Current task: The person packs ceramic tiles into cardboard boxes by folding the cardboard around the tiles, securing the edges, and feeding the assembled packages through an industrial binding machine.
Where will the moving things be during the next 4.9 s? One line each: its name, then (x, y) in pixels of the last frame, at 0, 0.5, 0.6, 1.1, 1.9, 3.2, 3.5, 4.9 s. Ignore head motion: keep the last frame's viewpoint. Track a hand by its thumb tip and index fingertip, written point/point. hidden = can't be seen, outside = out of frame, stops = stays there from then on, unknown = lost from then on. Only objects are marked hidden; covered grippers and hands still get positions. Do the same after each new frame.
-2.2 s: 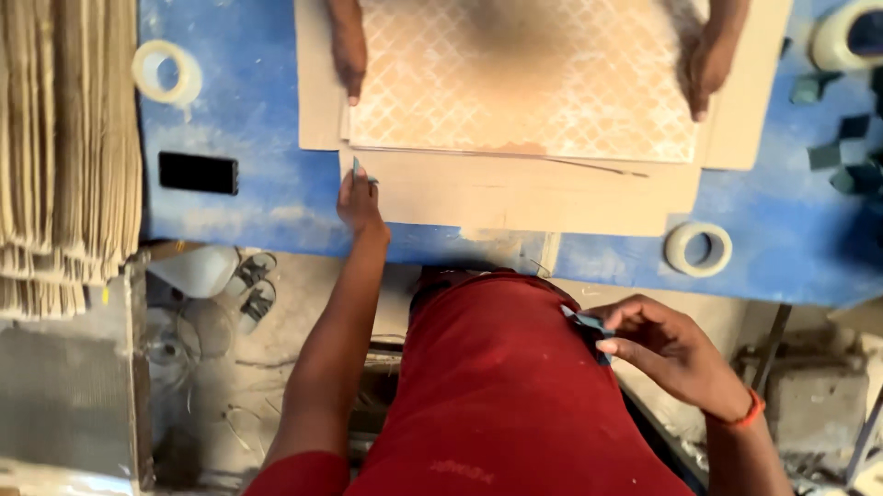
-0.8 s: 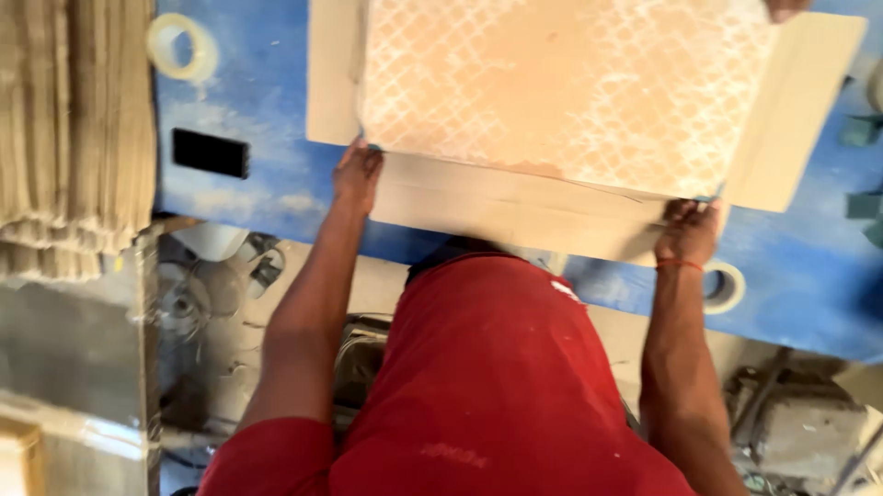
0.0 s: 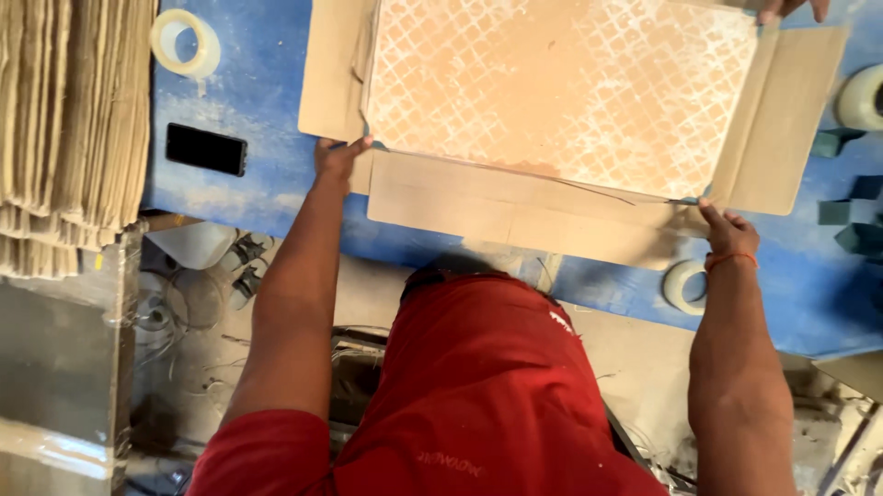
yellow cardboard box: (552, 103) (553, 96) (557, 84) (563, 69) (551, 93) (561, 34) (564, 37) (512, 451)
stack of ceramic tiles: (555, 83) (555, 83) (555, 83) (555, 83) (555, 83) (558, 63) (562, 62) (501, 425)
left hand: (374, 142)/(348, 134) (372, 135)/(370, 123) (376, 137)/(370, 119) (432, 106)/(375, 111) (442, 139)/(390, 105) (412, 37)/(400, 36) outside (549, 244)/(548, 238)
right hand: (703, 200)/(723, 213) (702, 196)/(710, 200) (699, 199)/(715, 190) (689, 203)/(691, 191) (671, 230)/(671, 214) (679, 184)/(689, 167) (681, 193)/(686, 181) outside

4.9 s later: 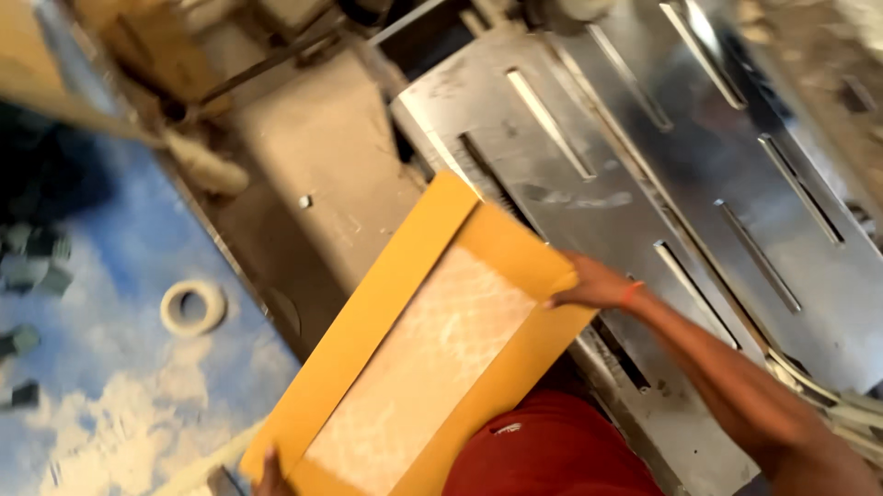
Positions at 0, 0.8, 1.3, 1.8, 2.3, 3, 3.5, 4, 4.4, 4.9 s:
yellow cardboard box: (421, 358) (550, 250) (545, 259) (537, 260) (543, 260) (626, 188) (619, 170) (472, 211) hidden hidden
stack of ceramic tiles: (421, 365) (561, 252) (552, 263) (549, 264) (565, 258) (638, 184) (614, 188) hidden hidden hidden
left hand: (279, 422)/(283, 412) (469, 249)/(457, 204) (466, 255)/(453, 207) (399, 275)/(350, 254) unknown
right hand: (547, 308)/(549, 253) (600, 278)/(658, 280) (599, 280)/(657, 285) (589, 287)/(640, 291) (590, 299)/(631, 298) (597, 277)/(651, 276) (600, 271)/(658, 256) (427, 246)/(446, 216) (118, 309)/(75, 287) outside

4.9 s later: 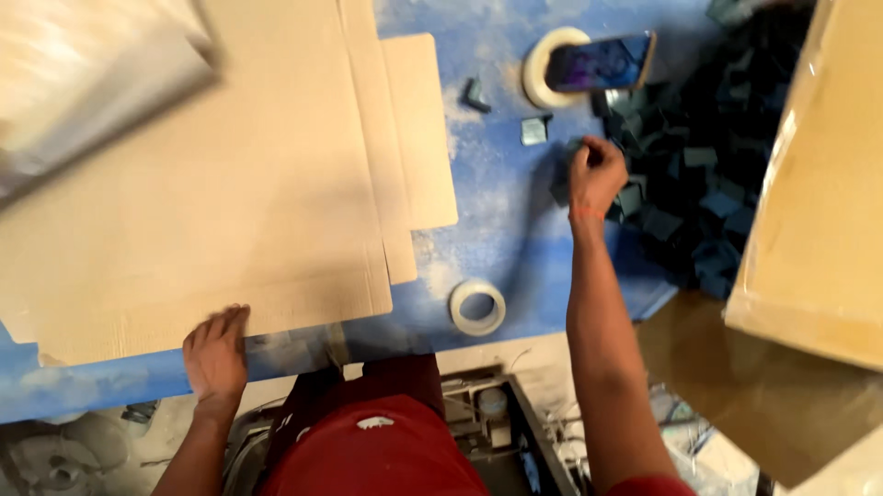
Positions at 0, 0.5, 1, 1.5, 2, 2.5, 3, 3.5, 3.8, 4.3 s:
yellow cardboard box: (207, 172) (211, 186) (208, 200) stops
teal plastic corner protector: hidden (524, 138) (304, 338) (203, 416) (137, 447) (79, 485) (87, 381) (56, 320) outside (82, 286)
teal plastic corner protector: (579, 152) (532, 149) (317, 364) (223, 432) (268, 446) (223, 464) (263, 453) (329, 392) (430, 271) (427, 252)
left hand: (237, 335)/(243, 307) (241, 342)/(245, 314) (250, 367)/(255, 335) (173, 416)/(212, 389) (112, 486)/(151, 421) outside/(93, 464) (78, 394)/(73, 361) (23, 326)/(55, 295) outside (68, 278)/(64, 275)
right hand: (580, 151)/(589, 135) (544, 131)/(546, 125) (323, 332)/(317, 328) (206, 410)/(209, 399) (258, 420)/(252, 416) outside/(214, 441) (282, 479)/(248, 444) (337, 390)/(340, 378) (437, 278)/(445, 277) (433, 242)/(433, 236)

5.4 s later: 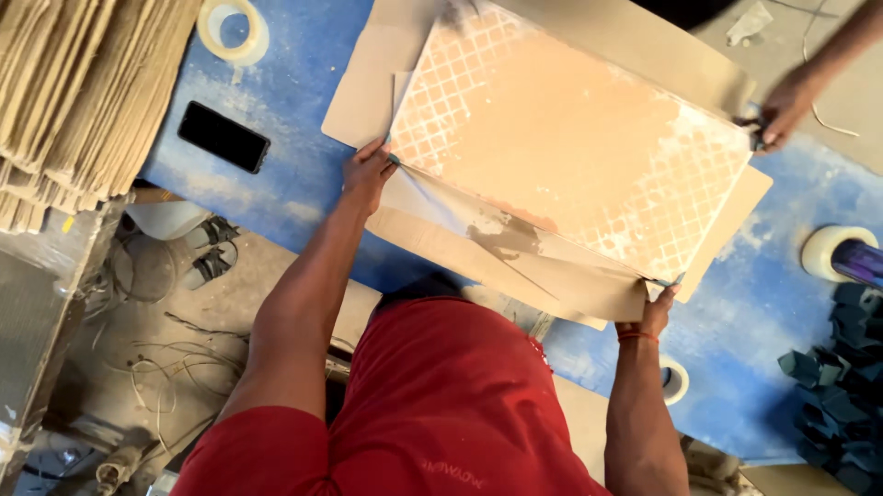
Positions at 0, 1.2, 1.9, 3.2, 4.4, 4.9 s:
yellow cardboard box: (545, 158) (545, 158) (568, 156) (605, 114) (594, 151) (545, 241)
stack of ceramic tiles: (566, 141) (566, 141) (566, 141) (566, 141) (574, 171) (528, 231)
teal plastic corner protector: (390, 154) (390, 128) (387, 141) hidden hidden hidden
teal plastic corner protector: (671, 284) (664, 270) (653, 272) hidden hidden hidden
left hand: (387, 146)/(387, 138) (389, 125)/(384, 125) (388, 138)/(378, 136) (418, 157)/(423, 107) (427, 16)/(450, 41) (536, 75)/(518, 90)
right hand: (682, 287)/(668, 278) (673, 279)/(663, 272) (662, 276)/(668, 278) (654, 255)/(675, 257) (655, 270)/(666, 252) (575, 330)/(592, 320)

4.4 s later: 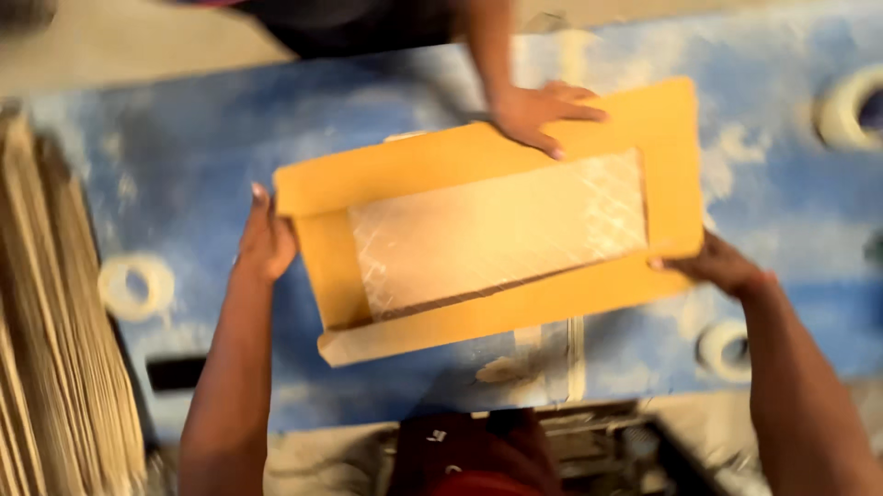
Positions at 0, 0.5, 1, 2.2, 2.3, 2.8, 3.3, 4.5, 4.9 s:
yellow cardboard box: (497, 223) (471, 291) outside outside outside outside outside outside outside
stack of ceramic tiles: (499, 231) (472, 297) outside outside outside outside outside outside outside
left hand: (259, 185)/(303, 177) (397, 168)/(397, 177) unknown
right hand: (657, 264)/(661, 224) (609, 372)/(624, 338) outside outside outside outside outside outside outside

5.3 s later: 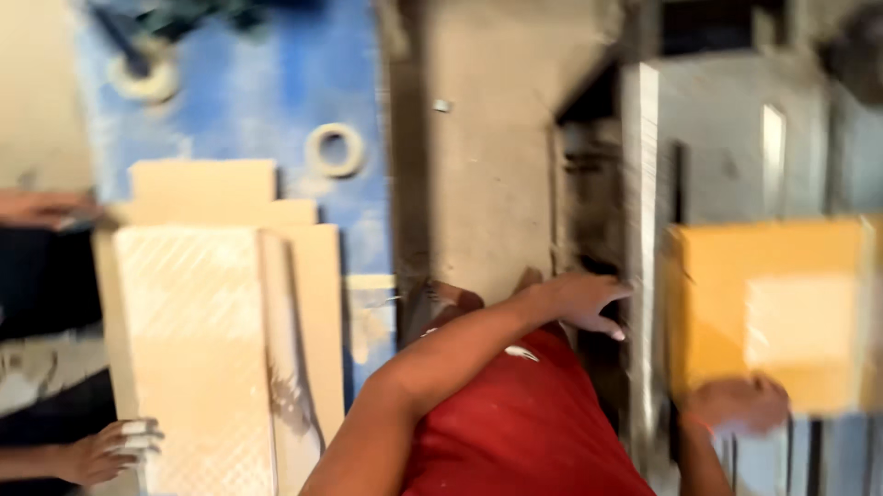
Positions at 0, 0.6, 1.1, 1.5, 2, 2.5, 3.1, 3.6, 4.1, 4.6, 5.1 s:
yellow cardboard box: (221, 338) (221, 338) (221, 338) (221, 338) (221, 338) (221, 338) (230, 314) (224, 342) (219, 338) (189, 335) (182, 345)
teal plastic corner protector: hidden hidden (256, 29) (305, 226) (274, 428) (291, 436) (303, 434) (295, 454) hidden hidden hidden
teal plastic corner protector: hidden hidden (278, 12) (342, 191) (257, 181) (263, 173) (280, 153) (269, 189) hidden hidden hidden
left hand: (610, 333)/(622, 286) (347, 190)/(333, 180) (250, 33)/(229, 25) (298, 237)/(295, 214) (273, 432)/(269, 423) (289, 444)/(288, 439) (306, 440)/(316, 467) (297, 451)/(293, 458) (254, 420)/(261, 473) (277, 415)/(259, 466) (271, 433)/(216, 461)
right hand: (750, 382)/(757, 377) (343, 102)/(346, 81) (280, 14)/(287, 13) (343, 168)/(322, 180) (266, 188)/(272, 183) (260, 170)/(257, 173) (282, 153)/(298, 137) (269, 188)/(269, 182) (264, 203)/(238, 211) (277, 222)/(265, 227) (253, 224)/(243, 203)

